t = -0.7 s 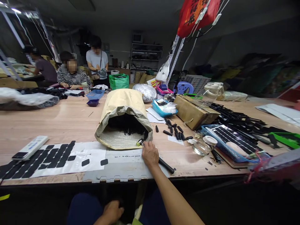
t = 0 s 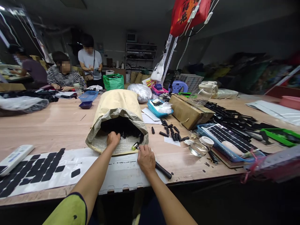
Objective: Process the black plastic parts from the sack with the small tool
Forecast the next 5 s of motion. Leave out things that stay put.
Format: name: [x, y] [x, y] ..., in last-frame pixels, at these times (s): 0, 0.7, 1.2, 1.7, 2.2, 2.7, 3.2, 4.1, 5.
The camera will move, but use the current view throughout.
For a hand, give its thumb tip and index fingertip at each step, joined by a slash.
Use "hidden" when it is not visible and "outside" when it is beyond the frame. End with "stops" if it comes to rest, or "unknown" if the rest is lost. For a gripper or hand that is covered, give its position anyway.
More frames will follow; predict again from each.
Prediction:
small mallet with yellow tip and black handle: [152, 161] [152, 161] [144, 157] [135, 161] [153, 161] stops
black plastic part: hidden [121, 150] [122, 150] [122, 150] [122, 151] [126, 179] hidden hidden hidden
left hand: [120, 134]/[118, 137] [120, 152]/[122, 150] [122, 152]/[123, 148] [122, 152]/[123, 150] [122, 153]/[123, 149] [126, 184]/[128, 180] unknown
right hand: [140, 151]/[139, 149] [140, 151]/[139, 149] [136, 148]/[134, 145] [128, 151]/[125, 149] [140, 149]/[138, 147] stops

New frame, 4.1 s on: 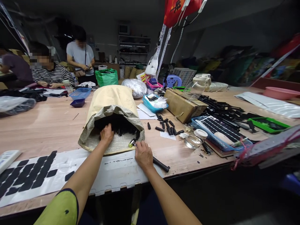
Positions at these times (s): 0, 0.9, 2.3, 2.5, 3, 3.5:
black plastic part: hidden [123, 148] [121, 148] [121, 148] [124, 212] hidden
left hand: [113, 131]/[112, 127] [121, 150]/[122, 147] [122, 150]/[122, 147] [121, 150]/[121, 147] [122, 218]/[123, 213] [125, 219]/[128, 212]

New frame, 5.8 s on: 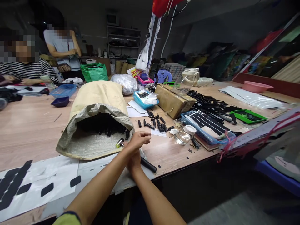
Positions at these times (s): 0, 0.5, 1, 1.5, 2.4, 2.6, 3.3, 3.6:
small mallet with yellow tip and black handle: [137, 157] [137, 157] [137, 157] [137, 157] [138, 158] [131, 157] [124, 161] [139, 159]
black plastic part: hidden hidden hidden [96, 132] [108, 149] [109, 149] [106, 149] [109, 149]
left hand: [150, 137]/[149, 135] [95, 133]/[96, 132] [100, 131]/[97, 131] [98, 134]/[97, 132] [107, 151]/[108, 148] stops
right hand: [125, 148]/[123, 145] [125, 148]/[124, 146] [125, 148]/[124, 146] [125, 148]/[124, 146] [125, 148]/[123, 145] [121, 147]/[119, 144] [112, 150]/[110, 148] [126, 148]/[125, 146]

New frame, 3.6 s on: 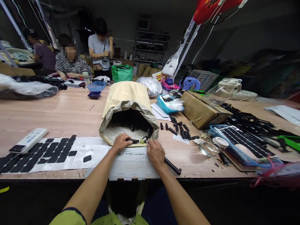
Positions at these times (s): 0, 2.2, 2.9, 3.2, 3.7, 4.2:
small mallet with yellow tip and black handle: [161, 156] [160, 156] [160, 156] [160, 156] [152, 154] [151, 151]
left hand: [132, 142]/[132, 140] [125, 122]/[121, 124] [133, 142]/[133, 140] stops
right hand: [149, 143]/[147, 141] [149, 144]/[148, 142] [148, 144]/[147, 142] [149, 144]/[147, 141] [144, 143]/[141, 140] [143, 141]/[140, 139]

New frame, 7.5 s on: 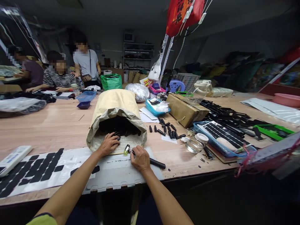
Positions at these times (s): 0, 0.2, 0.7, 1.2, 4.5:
black plastic part: hidden [116, 140] [120, 148] [121, 150] hidden
left hand: [116, 144]/[120, 144] [113, 144]/[120, 143] [119, 150]/[122, 145] [120, 151]/[122, 148] [127, 213]/[130, 208]

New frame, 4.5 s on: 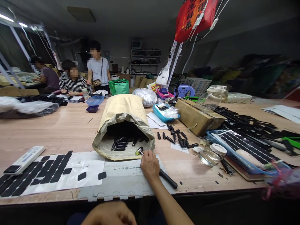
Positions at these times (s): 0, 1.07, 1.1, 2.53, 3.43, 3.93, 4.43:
black plastic part: [120, 149] [127, 156] [127, 156] [129, 156] outside hidden hidden
left hand: outside/[137, 224] [128, 157]/[129, 154] [128, 157]/[129, 154] [129, 158]/[129, 154] outside unknown

